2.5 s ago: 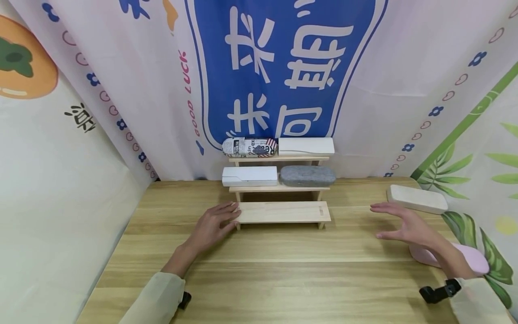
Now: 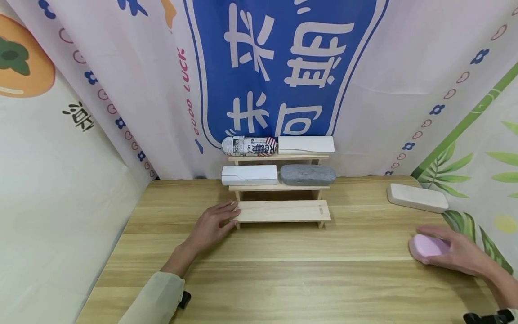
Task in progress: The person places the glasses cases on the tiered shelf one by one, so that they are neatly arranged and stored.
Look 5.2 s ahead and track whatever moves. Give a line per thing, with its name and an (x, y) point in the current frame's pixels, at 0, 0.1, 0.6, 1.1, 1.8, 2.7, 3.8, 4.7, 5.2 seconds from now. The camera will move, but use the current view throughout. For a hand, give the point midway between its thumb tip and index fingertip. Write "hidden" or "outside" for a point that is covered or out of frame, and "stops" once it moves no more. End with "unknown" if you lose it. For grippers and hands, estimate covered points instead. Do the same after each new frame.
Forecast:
pink glasses case: (446, 251) (446, 251) (446, 252) (446, 252) (446, 252) (441, 250) (415, 240) (390, 233) (371, 230)
right hand: (410, 243) (411, 244) (420, 247) (426, 249) (430, 250) (427, 249) (401, 238) (375, 232) (357, 230)

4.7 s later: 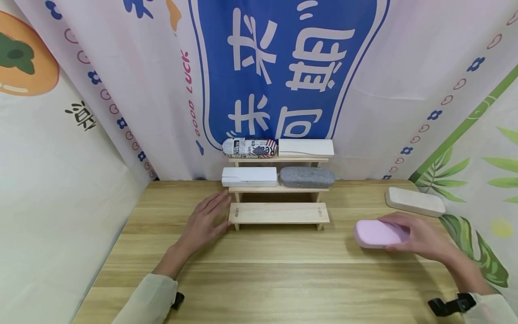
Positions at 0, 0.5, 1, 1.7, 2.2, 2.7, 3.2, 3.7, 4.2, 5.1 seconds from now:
pink glasses case: (388, 235) (369, 232) (355, 230) (335, 227) (320, 223) (307, 219) (294, 215) (280, 213) (270, 209) (256, 209)
right hand: (373, 234) (356, 232) (343, 230) (323, 226) (309, 223) (295, 219) (282, 215) (269, 213) (259, 209) (244, 210)

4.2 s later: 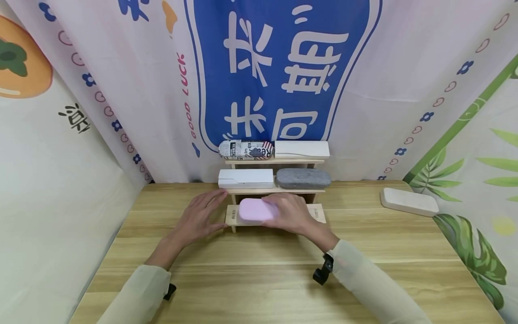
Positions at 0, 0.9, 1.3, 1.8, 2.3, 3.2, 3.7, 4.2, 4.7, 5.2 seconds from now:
pink glasses case: (267, 211) (252, 210) (249, 211) stops
right hand: (255, 211) (241, 211) (237, 212) (235, 213) (237, 214) (257, 215) (259, 215) (264, 214) (276, 214) (291, 215)

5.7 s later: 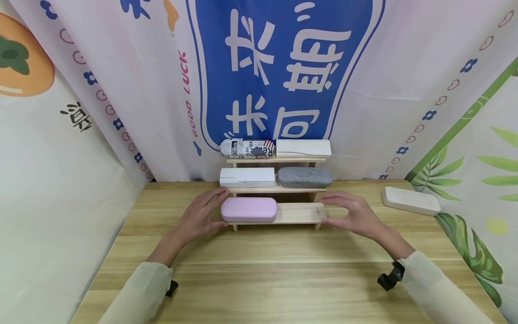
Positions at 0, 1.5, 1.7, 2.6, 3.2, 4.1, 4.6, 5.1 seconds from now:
right hand: (315, 212) (358, 201) (363, 200) (383, 198) (391, 198) (396, 201) (396, 206) (398, 208)

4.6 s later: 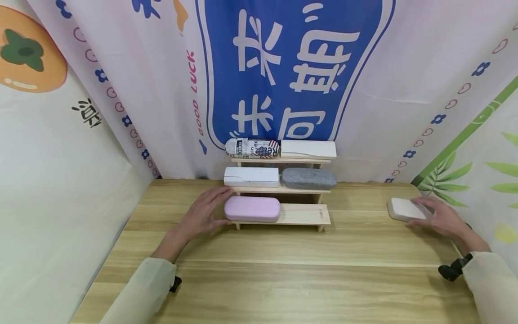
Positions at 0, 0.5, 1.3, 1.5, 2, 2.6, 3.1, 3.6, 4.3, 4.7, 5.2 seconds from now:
off-white rounded glasses case: (418, 212) (419, 214) (417, 219) (415, 218) (410, 216) (399, 213) (384, 212) (372, 212) (354, 214) (347, 213) (337, 213)
right hand: (402, 210) (404, 212) (402, 218) (401, 217) (396, 215) (384, 212) (372, 211) (361, 213) (345, 215) (338, 215) (328, 215)

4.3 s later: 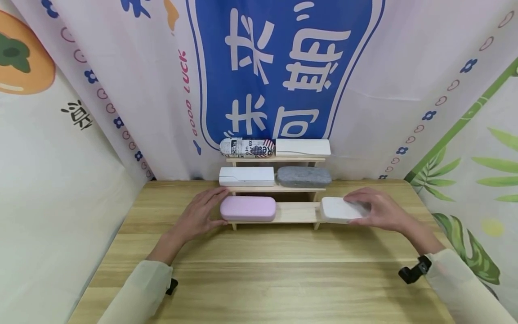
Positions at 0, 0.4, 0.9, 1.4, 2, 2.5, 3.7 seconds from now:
off-white rounded glasses case: (349, 211) (342, 211) (332, 211) (322, 209) (314, 208) (309, 210) hidden
right hand: (340, 212) (333, 213) (323, 213) (314, 211) (304, 211) (299, 212) unknown

